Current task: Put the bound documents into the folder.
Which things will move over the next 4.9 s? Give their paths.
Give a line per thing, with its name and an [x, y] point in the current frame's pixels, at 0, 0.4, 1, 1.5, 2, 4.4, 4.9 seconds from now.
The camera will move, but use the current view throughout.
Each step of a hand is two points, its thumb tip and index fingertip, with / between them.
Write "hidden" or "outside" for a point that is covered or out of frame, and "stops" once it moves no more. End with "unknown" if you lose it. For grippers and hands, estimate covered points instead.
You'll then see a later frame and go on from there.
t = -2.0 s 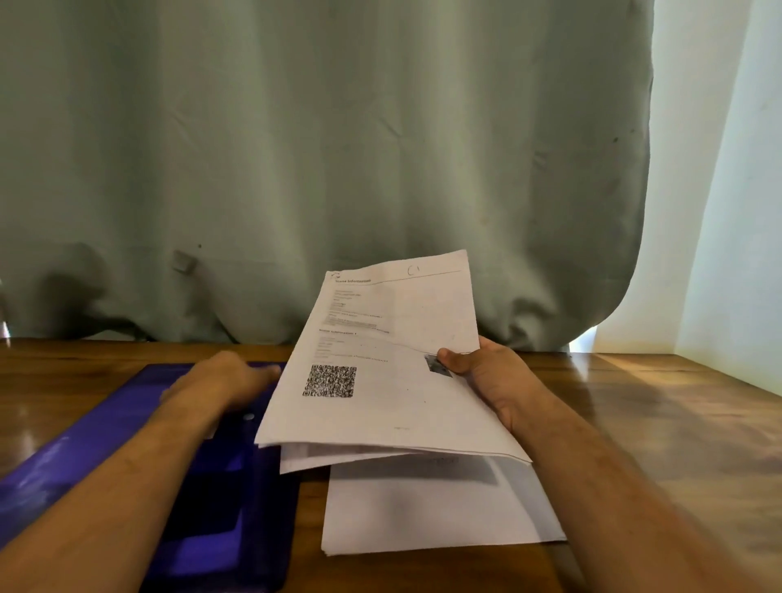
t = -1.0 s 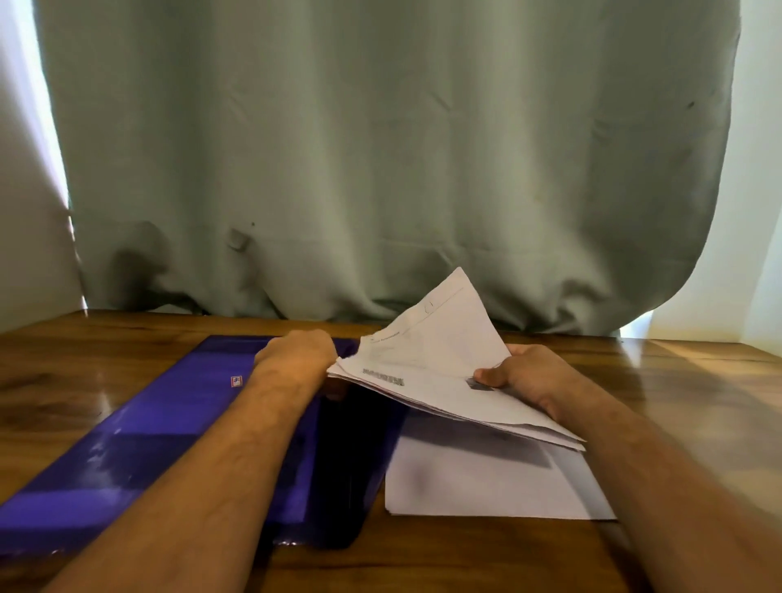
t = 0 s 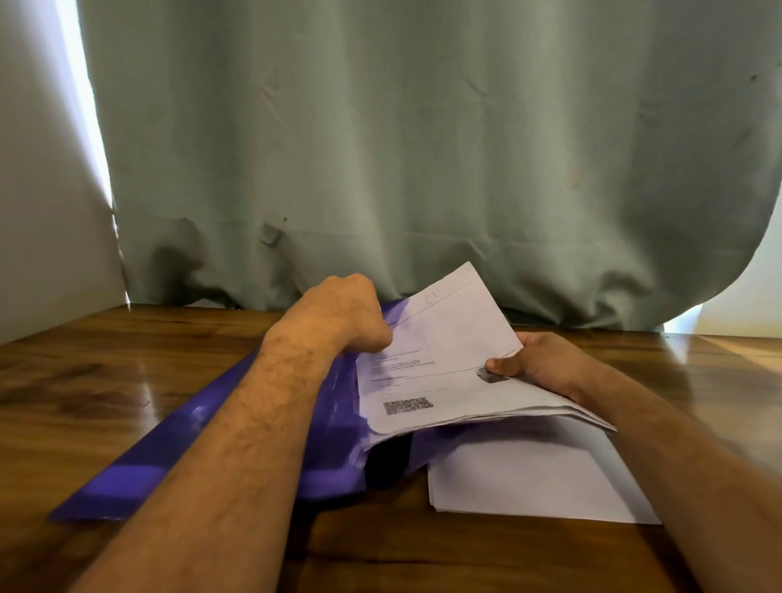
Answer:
stapled document with QR code: [440, 361] [434, 354] [397, 383] hidden hidden hidden hidden
stapled document with scribbled text: [532, 462] [532, 462] [532, 462] [532, 462] [532, 462] [458, 294] [430, 340]
purple plastic folder: [238, 416] [258, 410] [275, 411] [276, 417] [289, 416] [273, 427] [279, 419]
left hand: [373, 334]/[379, 332] [378, 303]/[372, 303] [399, 313]/[384, 309] [412, 335]/[389, 328] [457, 340]/[409, 351] [379, 321]/[397, 347] unknown
right hand: [484, 372]/[479, 355] [467, 358]/[466, 348] [413, 366]/[395, 374] [425, 365]/[412, 354] [527, 363]/[526, 355] [499, 317]/[494, 299] [473, 353]/[467, 332]

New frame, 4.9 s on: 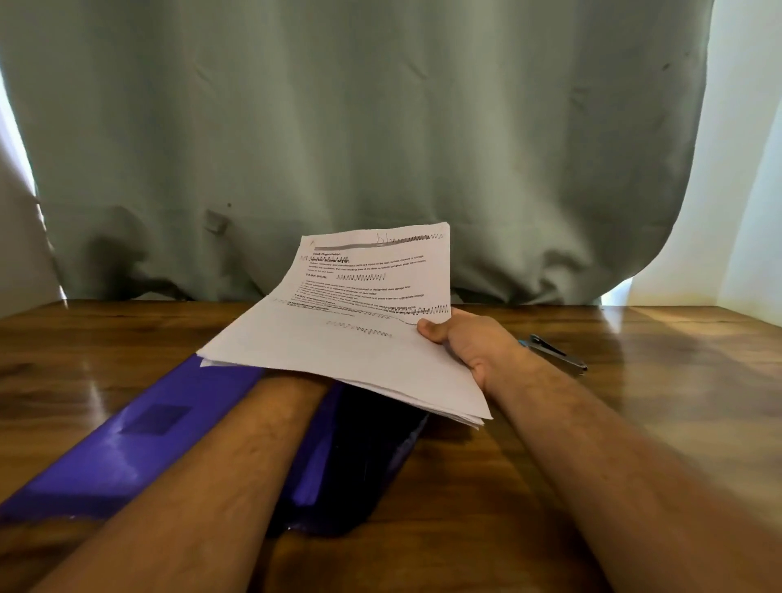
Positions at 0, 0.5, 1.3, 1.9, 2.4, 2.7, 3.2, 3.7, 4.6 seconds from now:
stapled document with scribbled text: [360, 318] [411, 307] [445, 341] [425, 346] [402, 365] [396, 354] hidden hidden hidden
purple plastic folder: [220, 404] [227, 399] [257, 397] [264, 394] [280, 392] [295, 395] [311, 408] [316, 416] [338, 414]
right hand: [416, 331]/[411, 311] [455, 337]/[450, 328] [489, 345]/[480, 330] [466, 338]/[467, 334] [397, 340]/[396, 336] [397, 359]/[380, 360] [403, 363]/[385, 365] [461, 347]/[465, 344] [450, 332]/[449, 330]

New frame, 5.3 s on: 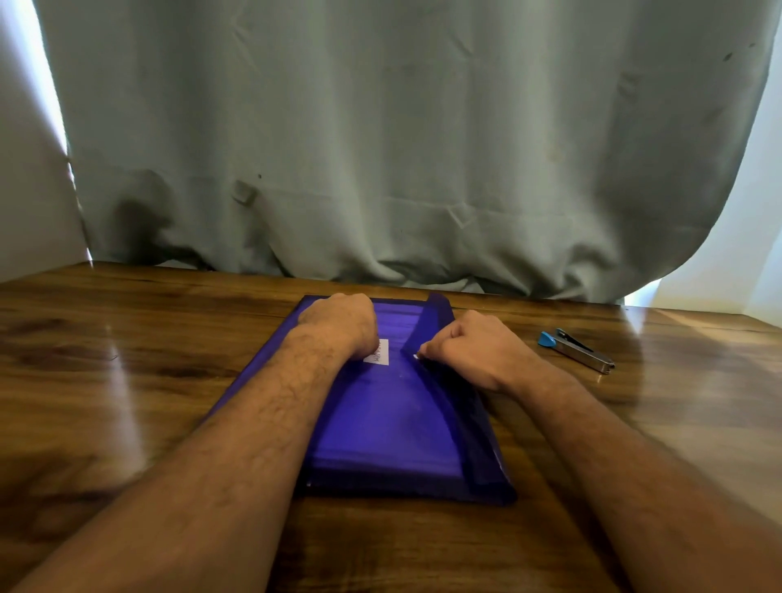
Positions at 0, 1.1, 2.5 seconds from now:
purple plastic folder: [367, 391] [367, 392] [421, 367]
left hand: [369, 342]/[368, 326] [372, 334]/[355, 314] [248, 307]/[163, 256]
right hand: [427, 349]/[426, 361] [447, 326]/[427, 316] [524, 344]/[506, 331]

